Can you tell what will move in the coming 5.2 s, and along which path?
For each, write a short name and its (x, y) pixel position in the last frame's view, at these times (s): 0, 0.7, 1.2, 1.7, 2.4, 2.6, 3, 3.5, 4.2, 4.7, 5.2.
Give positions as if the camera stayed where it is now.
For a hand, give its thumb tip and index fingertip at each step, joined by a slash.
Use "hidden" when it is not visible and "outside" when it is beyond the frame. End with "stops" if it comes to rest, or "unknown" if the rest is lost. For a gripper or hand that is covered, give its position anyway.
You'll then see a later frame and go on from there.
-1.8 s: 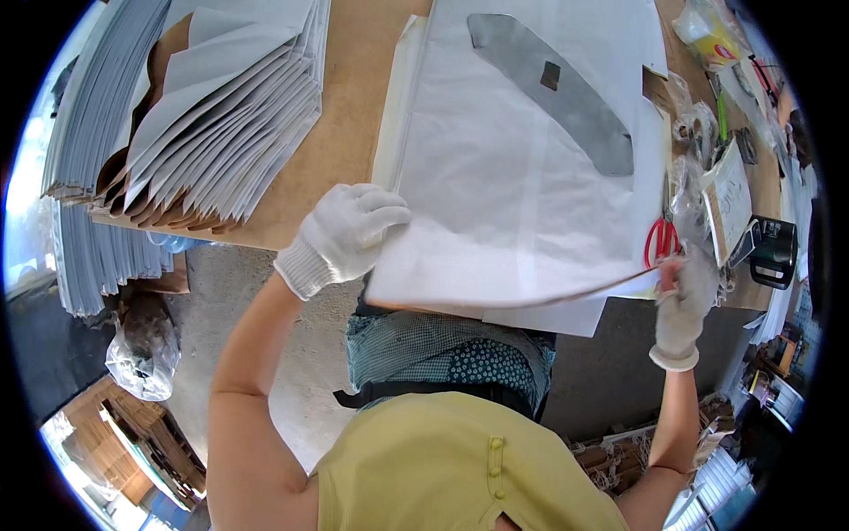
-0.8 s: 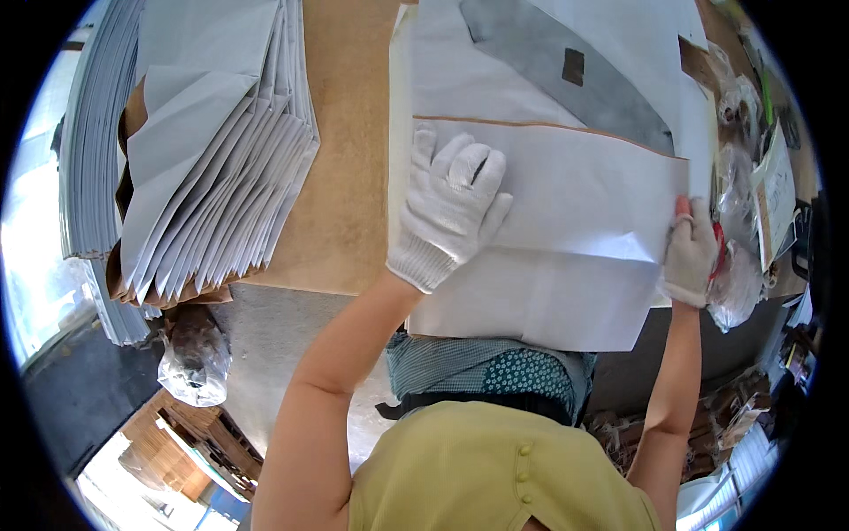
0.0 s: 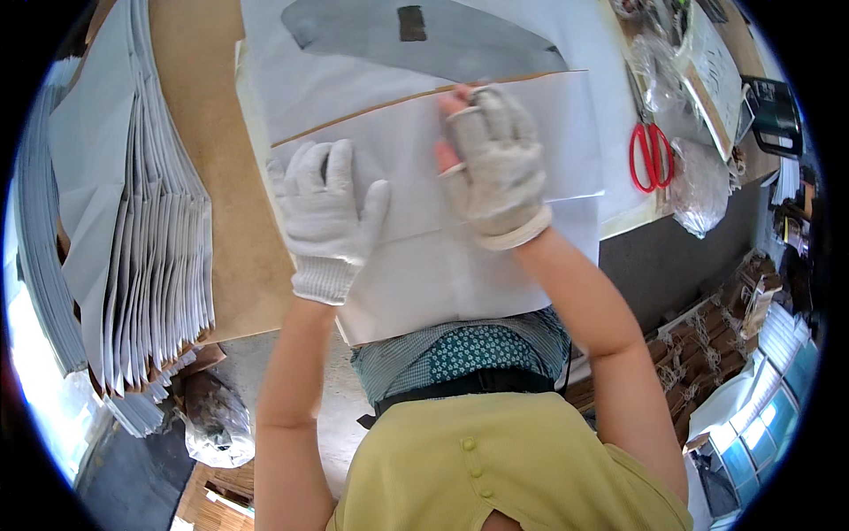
white paper bag with brown lining: (424, 119) (452, 104) (493, 141) (523, 224) (506, 168) (496, 172) (463, 169) (446, 176) (427, 193) (428, 180) (432, 158)
left hand: (373, 188)/(346, 145) (421, 184)/(427, 121) (478, 339)/(527, 306) (530, 391)/(520, 395) (583, 212)/(580, 195) (519, 224)/(515, 212) (512, 153)/(489, 144) (406, 213)/(401, 152) (298, 272)/(325, 206) (361, 238)/(324, 185) (436, 174)/(388, 111)
right hand: (443, 153)/(444, 107) (631, 150)/(645, 125) (590, 188)/(582, 174) (625, 255)/(619, 238) (623, 232)/(623, 212) (586, 248)/(593, 212) (536, 271)/(532, 240) (508, 233)/(531, 171) (347, 254)/(351, 226) (469, 302)/(442, 287) (465, 342)/(444, 330)

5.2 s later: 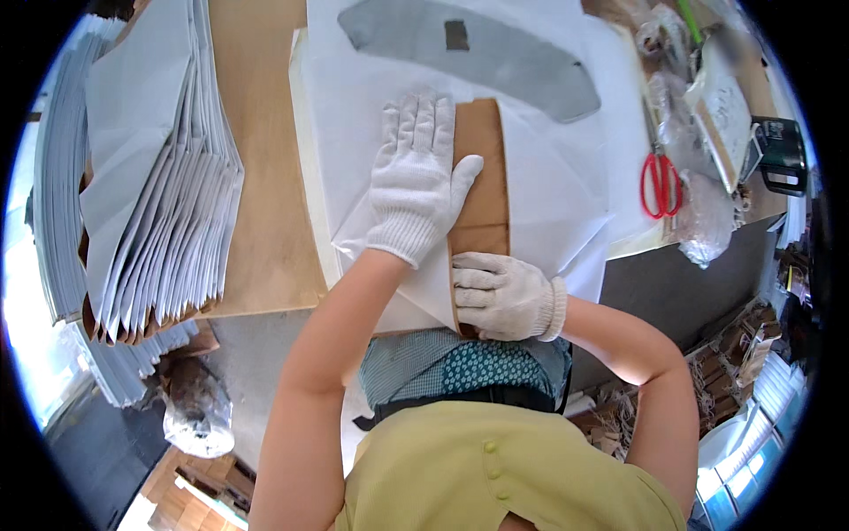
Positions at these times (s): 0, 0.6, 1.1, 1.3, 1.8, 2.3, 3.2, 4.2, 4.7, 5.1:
white paper bag with brown lining: (471, 146) (474, 139) (461, 137) (472, 155) (468, 165) (473, 169) (477, 159) (471, 149) (475, 105) (477, 80)
gray metal template plate: (467, 46) (467, 46) (476, 38) (554, 75) (480, 222) (474, 215) (496, 209) (496, 209) (496, 209) (506, 192)
left hand: (473, 160)/(441, 99) (419, 259)/(388, 198) (406, 268)/(376, 210) (401, 282)/(383, 238) (371, 270)/(370, 247) (427, 270)/(432, 258) (443, 192)/(422, 144) (462, 201)/(456, 163) (336, 257)/(345, 234) (344, 231)/(362, 231)
right hand: (480, 324)/(462, 308) (613, 115)/(628, 101) (568, 103)/(593, 81) (668, 163)/(665, 133) (594, 208)/(601, 188) (569, 188)/(570, 159) (563, 219)/(558, 130) (488, 189)/(479, 154) (609, 205)/(609, 176) (621, 211)/(625, 197)

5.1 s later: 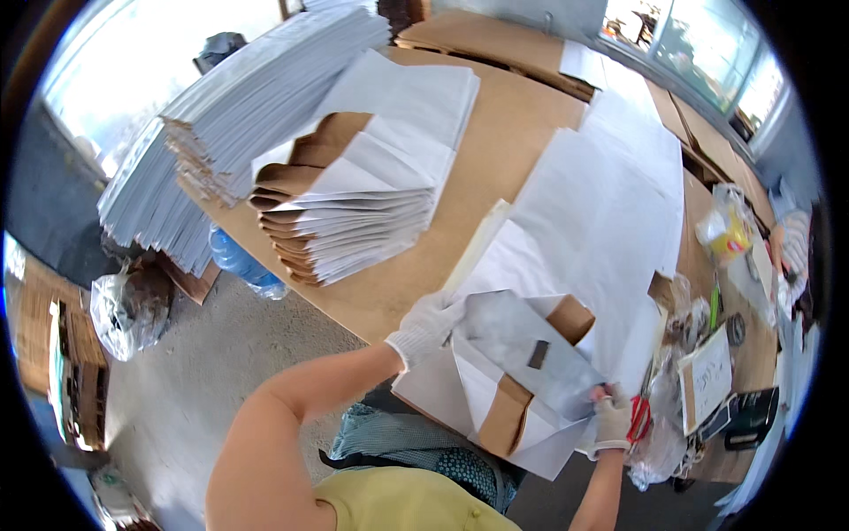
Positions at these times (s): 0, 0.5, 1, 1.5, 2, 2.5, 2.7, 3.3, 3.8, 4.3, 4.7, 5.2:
white paper bag with brown lining: (557, 279) (372, 104) (375, 135) stops
white paper bag with brown lining: (444, 392) (444, 392) (444, 392) (534, 300) (536, 295) (538, 289) (547, 296) (547, 301) (567, 302) (530, 325) (527, 323) (546, 303)
gray metal template plate: (531, 353) (571, 274) stops
left hand: (464, 296)/(464, 307) (256, 84)/(259, 99) (255, 165)/(255, 151) (439, 306)/(436, 303) (462, 277)/(453, 276) (502, 308)/(507, 285) (508, 307)/(510, 284) (505, 306)/(516, 286) (531, 291)/(548, 251) (421, 333)/(438, 321) (429, 329)/(441, 321) (463, 285)/(440, 300)
right hand: (595, 392)/(601, 387) (639, 360)/(648, 344) (551, 463)/(562, 428) (641, 381)/(634, 382) (606, 347)/(610, 346) (576, 311)/(591, 290) (509, 289)/(526, 269) (601, 343)/(619, 325) (640, 350)/(651, 342) (578, 438)/(566, 429) (549, 387)/(526, 371) (605, 373)/(600, 373)

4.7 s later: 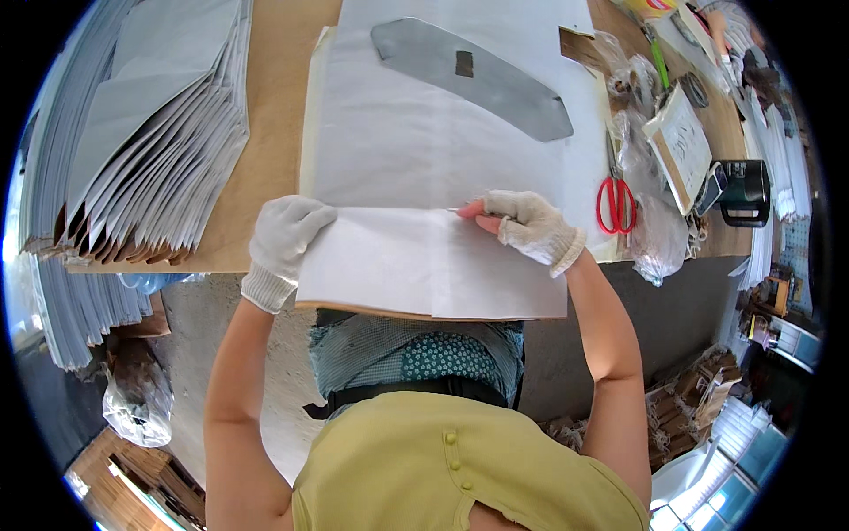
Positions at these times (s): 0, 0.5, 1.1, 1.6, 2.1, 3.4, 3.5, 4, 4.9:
white paper bag with brown lining: (444, 153) (467, 121) (446, 128) (442, 127) (456, 109) (457, 152) (462, 149) (455, 155) (437, 153)
left hand: (325, 230)/(331, 213) (333, 154)/(320, 187) (393, 162)/(382, 126) (416, 152)/(406, 111) (435, 133)/(442, 89) (533, 222)/(528, 212) (530, 221)/(526, 211) (515, 175)/(511, 177) (396, 132)/(396, 116)
right hand: (512, 224)/(472, 215) (576, 178)/(568, 179) (556, 158)/(566, 152) (508, 136)/(520, 107) (574, 148)/(586, 126) (588, 207)/(584, 201) (587, 208)/(582, 201) (552, 223)/(561, 194) (483, 185)/(500, 138)

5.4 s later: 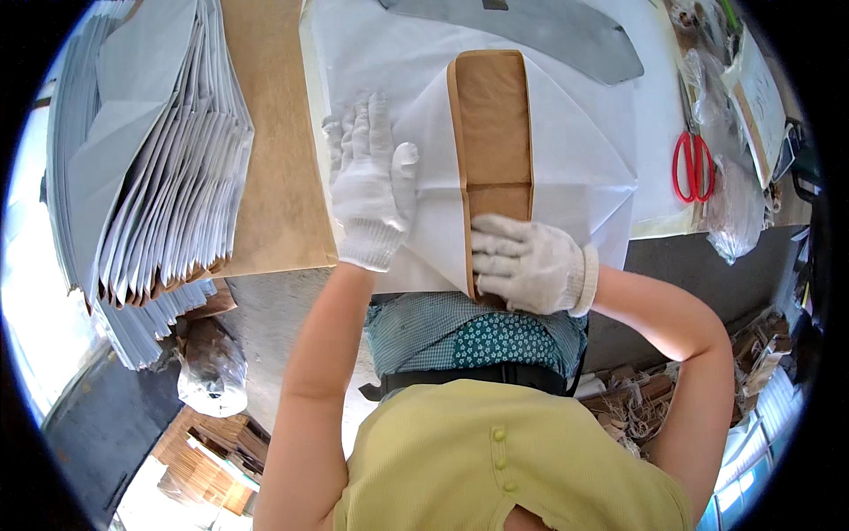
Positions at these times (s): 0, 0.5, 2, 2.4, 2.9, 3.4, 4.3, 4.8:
white paper bag with brown lining: (491, 126) (491, 101) (483, 118) (480, 127) (486, 117) (486, 111) (503, 41) (523, 21)
gray metal template plate: (511, 16) (511, 16) (483, 168) (478, 180) (495, 187) (495, 187) (495, 187) (511, 176)
left hand: (416, 145)/(376, 95) (486, 136)/(449, 65) (429, 234)/(432, 222) (433, 232)/(430, 223) (449, 162)/(427, 103) (458, 182)/(478, 169) (409, 194)/(410, 162) (352, 234)/(375, 217)
right hand: (507, 284)/(485, 266) (536, 151)/(532, 118) (599, 157)/(596, 132) (589, 230)/(589, 193) (584, 187)/(582, 96) (593, 192)/(588, 145) (631, 184)/(624, 150) (651, 243)/(656, 223)

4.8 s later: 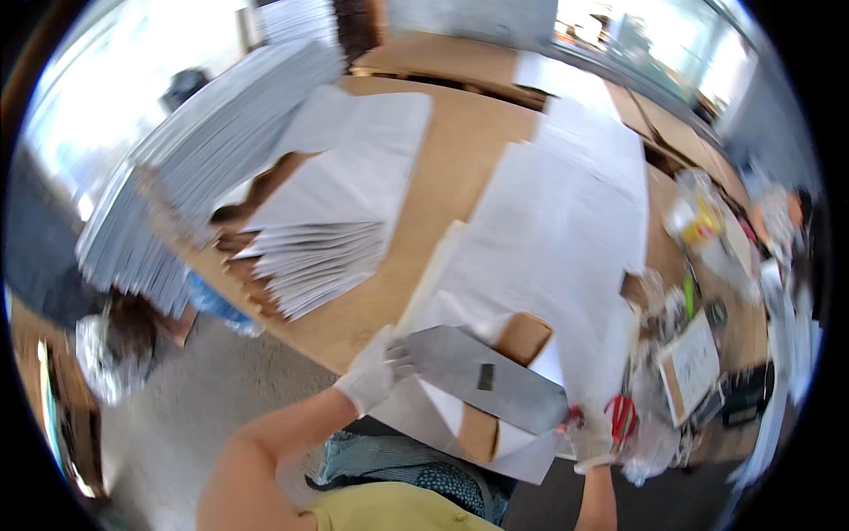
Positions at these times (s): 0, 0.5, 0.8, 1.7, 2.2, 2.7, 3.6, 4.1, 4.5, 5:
white paper bag with brown lining: (531, 285) (505, 297) (373, 151) (365, 152) stops
white paper bag with brown lining: (424, 425) (424, 425) (424, 425) (499, 325) (507, 321) (501, 324) (494, 317) (504, 295) (478, 313) (494, 317)
gray metal template plate: (483, 377) (522, 331) (571, 252) (536, 251) stops
left hand: (398, 344)/(410, 347) (420, 273)/(417, 269) (248, 94)/(252, 105) (375, 331)/(393, 327) (414, 300)/(403, 309) (453, 316)/(458, 293) (467, 317)/(469, 290) (496, 322)/(518, 298) (464, 423)/(456, 414) (530, 389)/(529, 376)
right hand: (566, 427)/(571, 413) (553, 411)/(557, 397) (608, 347)/(612, 338) (554, 434)/(555, 411) (582, 352)/(580, 349) (576, 339)/(576, 351) (567, 338)/(577, 316) (575, 334)/(579, 326) (568, 359)/(567, 348) (582, 397)/(582, 386)

